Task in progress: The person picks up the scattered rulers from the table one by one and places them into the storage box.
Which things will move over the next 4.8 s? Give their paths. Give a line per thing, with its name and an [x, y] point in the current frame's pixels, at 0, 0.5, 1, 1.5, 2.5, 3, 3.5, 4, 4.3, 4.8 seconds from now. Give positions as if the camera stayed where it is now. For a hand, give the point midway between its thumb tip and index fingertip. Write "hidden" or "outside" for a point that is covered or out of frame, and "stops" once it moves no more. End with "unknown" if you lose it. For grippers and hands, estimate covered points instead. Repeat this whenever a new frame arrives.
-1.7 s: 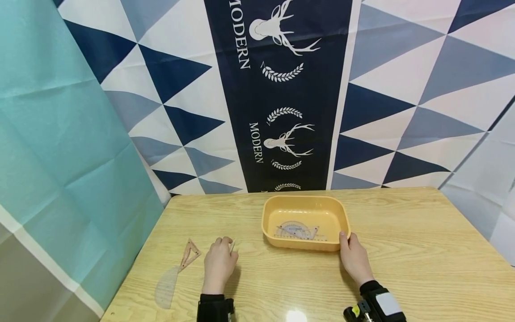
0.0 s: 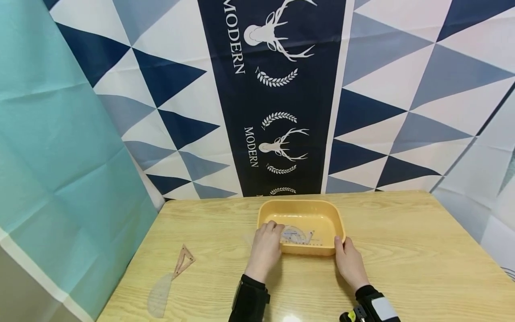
clear plastic protractor: [266, 233] [279, 235] [287, 233] stops
left hand: [287, 234] [297, 238] [301, 242] [301, 243] [266, 237] [246, 242] [233, 250] [218, 256] [209, 260] [195, 265]

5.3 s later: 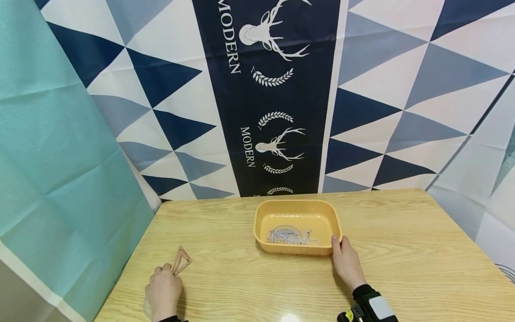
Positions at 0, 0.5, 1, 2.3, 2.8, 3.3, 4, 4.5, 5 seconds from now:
frosted white protractor: [149, 304] [149, 304] [161, 284] [161, 287] hidden hidden [191, 266] [202, 262] [208, 253]
left hand: [180, 275] [175, 289] [172, 292] [168, 292] unknown

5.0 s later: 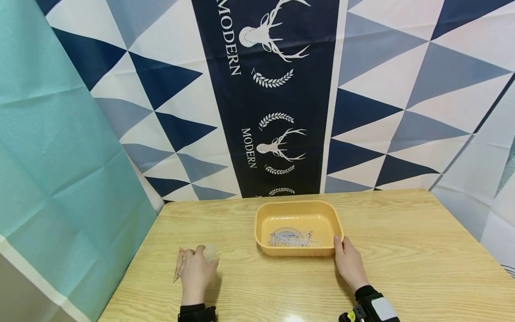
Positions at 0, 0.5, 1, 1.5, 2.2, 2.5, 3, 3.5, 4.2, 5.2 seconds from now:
frosted white protractor: [208, 254] [218, 247] [229, 237] [244, 231] [261, 230] [272, 234] [279, 237] stops
left hand: [217, 253] [229, 247] [238, 236] [254, 232] [270, 235] [279, 237] [284, 240] [282, 238] [242, 234] [203, 248]

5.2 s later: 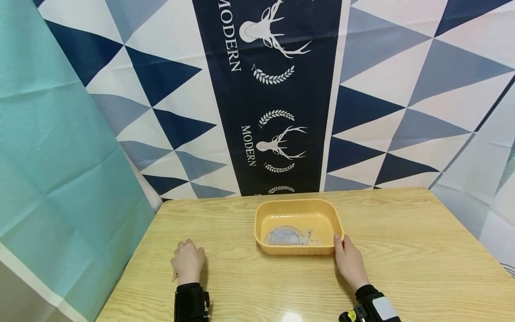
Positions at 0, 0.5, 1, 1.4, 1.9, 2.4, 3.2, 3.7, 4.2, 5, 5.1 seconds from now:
pink triangle ruler: [176, 271] [176, 271] [176, 271] [183, 256] [183, 255] [183, 253] [184, 251] [184, 249] [182, 251] [185, 242] [187, 241]
left hand: [202, 247] [190, 255] [187, 255] [191, 260] [194, 262] [192, 258] [196, 255] [194, 255] [192, 254] [196, 240] [198, 239]

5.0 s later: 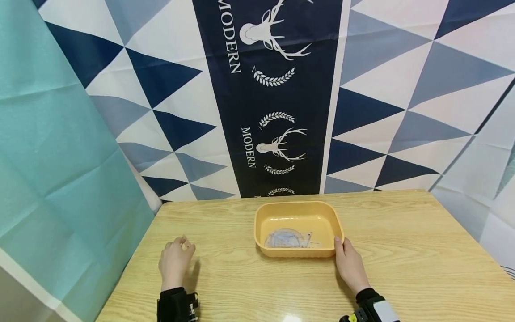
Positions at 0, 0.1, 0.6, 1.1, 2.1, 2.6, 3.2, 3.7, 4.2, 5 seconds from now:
pink triangle ruler: [184, 245] [186, 244] [199, 240] [216, 239] [248, 234] [260, 232] [271, 233] [276, 239] [274, 240] [271, 240]
left hand: [196, 243] [198, 241] [211, 238] [230, 242] [262, 239] [272, 241] [279, 244] [281, 243] [279, 244] [273, 246]

